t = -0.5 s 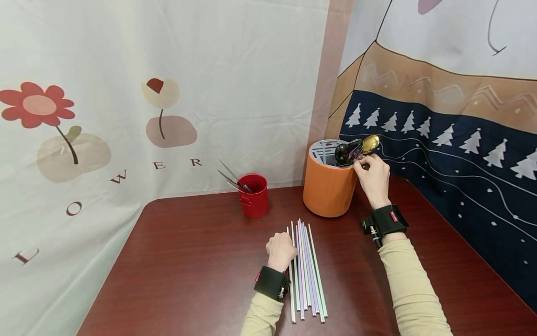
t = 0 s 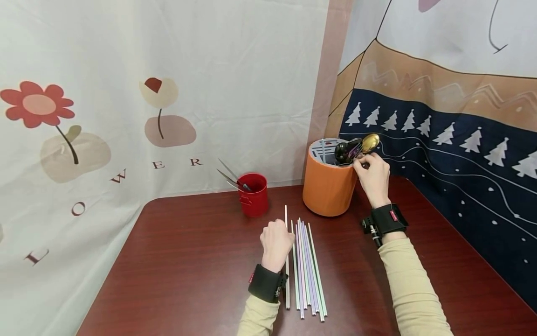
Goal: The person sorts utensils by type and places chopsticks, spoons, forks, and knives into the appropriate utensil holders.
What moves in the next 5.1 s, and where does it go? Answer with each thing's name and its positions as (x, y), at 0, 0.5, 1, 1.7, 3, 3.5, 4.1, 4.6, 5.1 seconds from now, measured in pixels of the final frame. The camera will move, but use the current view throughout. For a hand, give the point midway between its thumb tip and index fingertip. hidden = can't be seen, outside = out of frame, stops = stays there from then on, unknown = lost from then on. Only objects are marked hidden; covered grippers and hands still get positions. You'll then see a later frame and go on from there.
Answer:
pale cream chopstick: (287, 258) (287, 227) (295, 202) (314, 158) (323, 152) stops
left hand: (287, 236) (287, 215) (298, 200) (315, 159) (314, 183) (301, 218) (293, 249) (295, 250) (296, 252)

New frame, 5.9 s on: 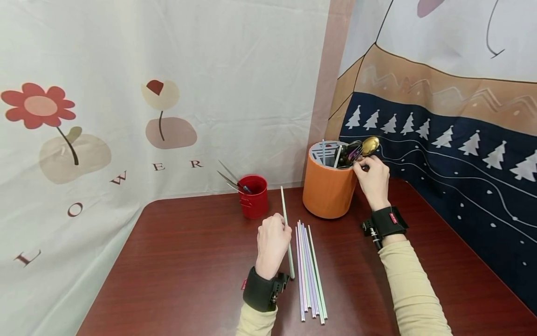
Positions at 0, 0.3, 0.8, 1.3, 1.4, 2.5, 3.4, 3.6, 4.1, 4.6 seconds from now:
pale green chopstick: (287, 232) (287, 216) (287, 203) (301, 169) (306, 165) (325, 149) (327, 154) stops
left hand: (288, 228) (288, 216) (291, 206) (307, 170) (311, 166) (326, 162) (296, 240) (293, 247) (299, 260) (299, 255)

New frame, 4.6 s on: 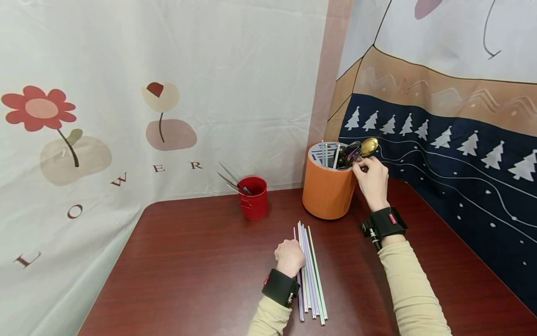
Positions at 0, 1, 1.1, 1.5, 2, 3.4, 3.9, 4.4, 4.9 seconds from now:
lavender chopstick: (298, 274) (299, 219) (299, 215) (304, 200) (319, 174) (324, 153) stops
left hand: (299, 256) (299, 221) (300, 218) (309, 203) (325, 173) (320, 185) (301, 239) (298, 250) (300, 255)

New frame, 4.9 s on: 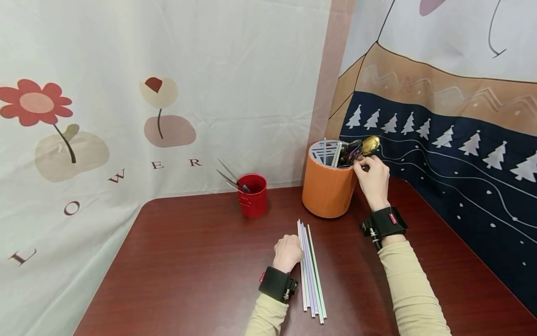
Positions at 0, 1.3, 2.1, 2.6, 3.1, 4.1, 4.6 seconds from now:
pink chopstick: (301, 266) (294, 254) (291, 205) (294, 203) (310, 177) (322, 149) (325, 151)
left hand: (299, 254) (295, 245) (296, 212) (300, 204) (316, 175) (328, 156) (325, 175)

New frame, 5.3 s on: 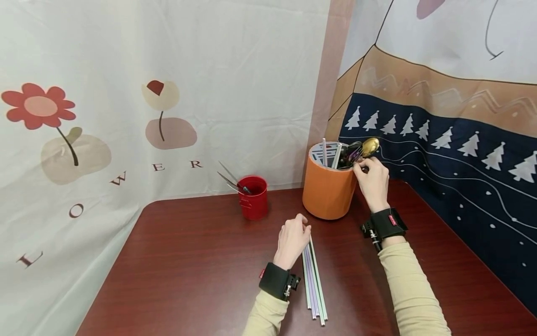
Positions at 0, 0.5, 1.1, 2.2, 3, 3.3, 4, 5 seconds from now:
pale green chopstick: (305, 266) (305, 266) (303, 264) (302, 236) (313, 195) (308, 167) (322, 148) (328, 153)
left hand: (309, 226) (301, 251) (303, 258) (302, 237) (319, 198) (316, 168) (328, 154) (311, 216)

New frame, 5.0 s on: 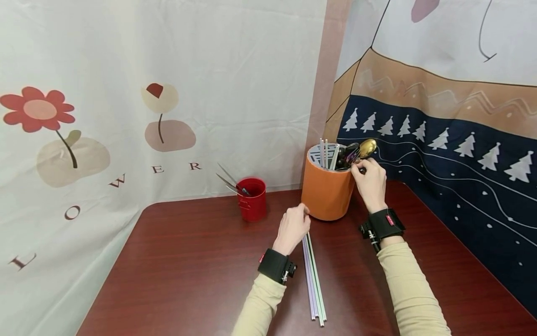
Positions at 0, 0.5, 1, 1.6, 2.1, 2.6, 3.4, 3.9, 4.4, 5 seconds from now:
lavender chopstick: (308, 273) (308, 273) (307, 272) (306, 274) (302, 236) (303, 191) (310, 153) (319, 148) stops
left hand: (309, 216) (302, 255) (305, 261) (307, 258) (302, 231) (311, 197) (315, 156) (319, 166) (313, 208) (304, 254)

